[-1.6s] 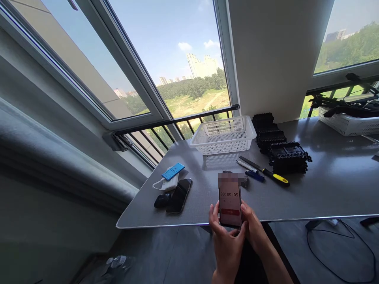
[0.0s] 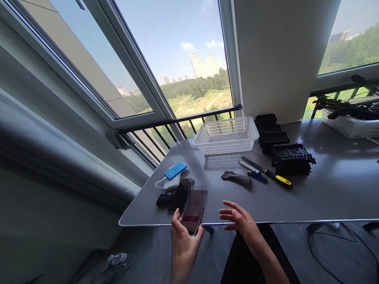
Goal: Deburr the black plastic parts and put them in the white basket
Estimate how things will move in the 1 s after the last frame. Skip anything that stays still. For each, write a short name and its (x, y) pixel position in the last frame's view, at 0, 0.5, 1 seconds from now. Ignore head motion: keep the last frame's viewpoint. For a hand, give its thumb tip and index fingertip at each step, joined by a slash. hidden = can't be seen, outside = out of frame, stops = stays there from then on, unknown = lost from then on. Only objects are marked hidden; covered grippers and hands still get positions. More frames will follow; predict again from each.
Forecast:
left hand: (199, 222)/(179, 209) (199, 227)/(177, 216) (198, 227)/(174, 216)

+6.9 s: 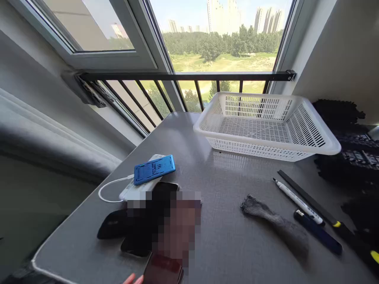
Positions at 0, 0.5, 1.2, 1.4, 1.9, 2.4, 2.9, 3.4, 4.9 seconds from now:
smartphone with timer: (175, 241) (180, 227) (186, 213) (188, 210) (187, 214) (188, 218) (180, 229) (170, 244) (170, 244)
black rectangular plastic part: hidden outside outside outside outside outside outside outside (266, 155)

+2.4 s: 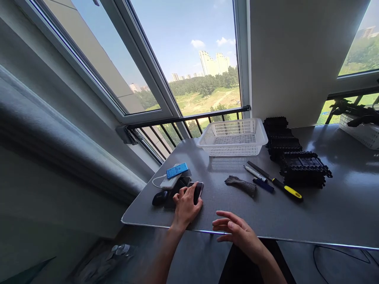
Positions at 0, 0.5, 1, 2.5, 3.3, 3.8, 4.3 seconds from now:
smartphone with timer: (196, 195) (192, 198) (188, 203) stops
black rectangular plastic part: (304, 163) (304, 163) (304, 163) (232, 151) (228, 150) stops
blue utility knife: (264, 185) (264, 185) (264, 185) hidden (252, 167) (257, 170) (258, 169)
left hand: (198, 197)/(199, 183) (207, 190)/(209, 177) (233, 153)/(234, 146) (218, 156)/(222, 154) stops
right hand: (228, 223)/(217, 214) (231, 223)/(221, 213) (310, 172)/(301, 159) (251, 175)/(253, 176) (250, 166)/(250, 167) (254, 159)/(255, 162) (254, 158)/(253, 163)

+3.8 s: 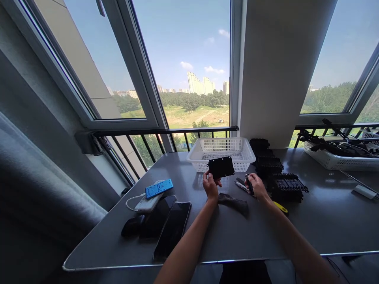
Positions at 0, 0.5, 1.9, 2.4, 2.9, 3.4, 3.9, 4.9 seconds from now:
black rectangular plastic part: (221, 167) (222, 167) (238, 172) (237, 171) (237, 171) (237, 171) (241, 173) (247, 179)
blue utility knife: (250, 186) (251, 185) (258, 179) (256, 178) (257, 178) (245, 178) (237, 182) (238, 188)
left hand: (210, 173)/(211, 171) (210, 173)/(212, 170) (228, 175)/(229, 172) (226, 175)/(227, 172) (227, 176)/(227, 172) (227, 176)/(227, 172) (230, 178)/(231, 176) (236, 183)/(234, 179)
right hand: (246, 176)/(247, 178) (247, 175)/(246, 179) (250, 174)/(252, 179) (249, 174)/(249, 177) (250, 173)/(249, 174) (242, 176)/(239, 182) (239, 174)/(237, 184) (237, 180)/(237, 187)

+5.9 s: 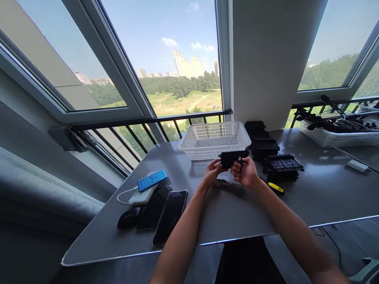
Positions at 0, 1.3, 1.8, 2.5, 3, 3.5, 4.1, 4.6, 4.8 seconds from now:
black rectangular plastic part: (234, 159) (227, 155) (228, 163) (230, 165) (229, 163) (230, 162) (232, 162) (235, 162) (236, 163)
blue utility knife: (240, 166) (246, 160) (242, 163) (246, 160) (242, 166) (235, 169) (233, 171) stops
left hand: (223, 166)/(223, 161) (222, 165)/(218, 155) (223, 161)/(223, 162) (224, 162)/(224, 162) (225, 162)/(223, 160) (224, 163)/(223, 160) (226, 164)/(226, 160) (228, 165)/(228, 161) (228, 166)/(229, 162)
right hand: (241, 160)/(242, 166) (235, 158)/(239, 160) (234, 160)/(235, 164) (240, 159)/(242, 158) (234, 163)/(236, 168) (227, 167)/(227, 175) (233, 161)/(230, 170) (233, 165)/(233, 171) (234, 165)/(234, 171)

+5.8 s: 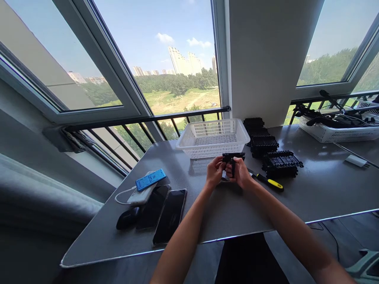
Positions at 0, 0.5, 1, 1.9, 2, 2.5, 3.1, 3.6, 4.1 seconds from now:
black rectangular plastic part: (233, 159) (223, 154) (229, 156) (231, 154) (233, 156) (240, 162) (238, 160) (231, 157) (227, 153)
blue utility knife: (233, 169) (239, 163) (247, 159) (234, 167) (232, 170) (231, 172) (235, 169) (242, 163) (240, 164)
left hand: (227, 163)/(227, 159) (216, 158)/(212, 156) (218, 159)/(217, 154) (224, 160)/(223, 158) (225, 161)/(225, 159) (229, 164)/(230, 165) (228, 163)/(229, 161) (223, 161)/(224, 158) (219, 159)/(218, 156)
right hand: (232, 159)/(232, 167) (230, 162)/(236, 166) (239, 158)/(243, 162) (233, 159)/(233, 168) (230, 161)/(230, 170) (231, 164)/(230, 172) (235, 161)/(235, 168) (244, 157)/(243, 163) (238, 154)/(240, 162)

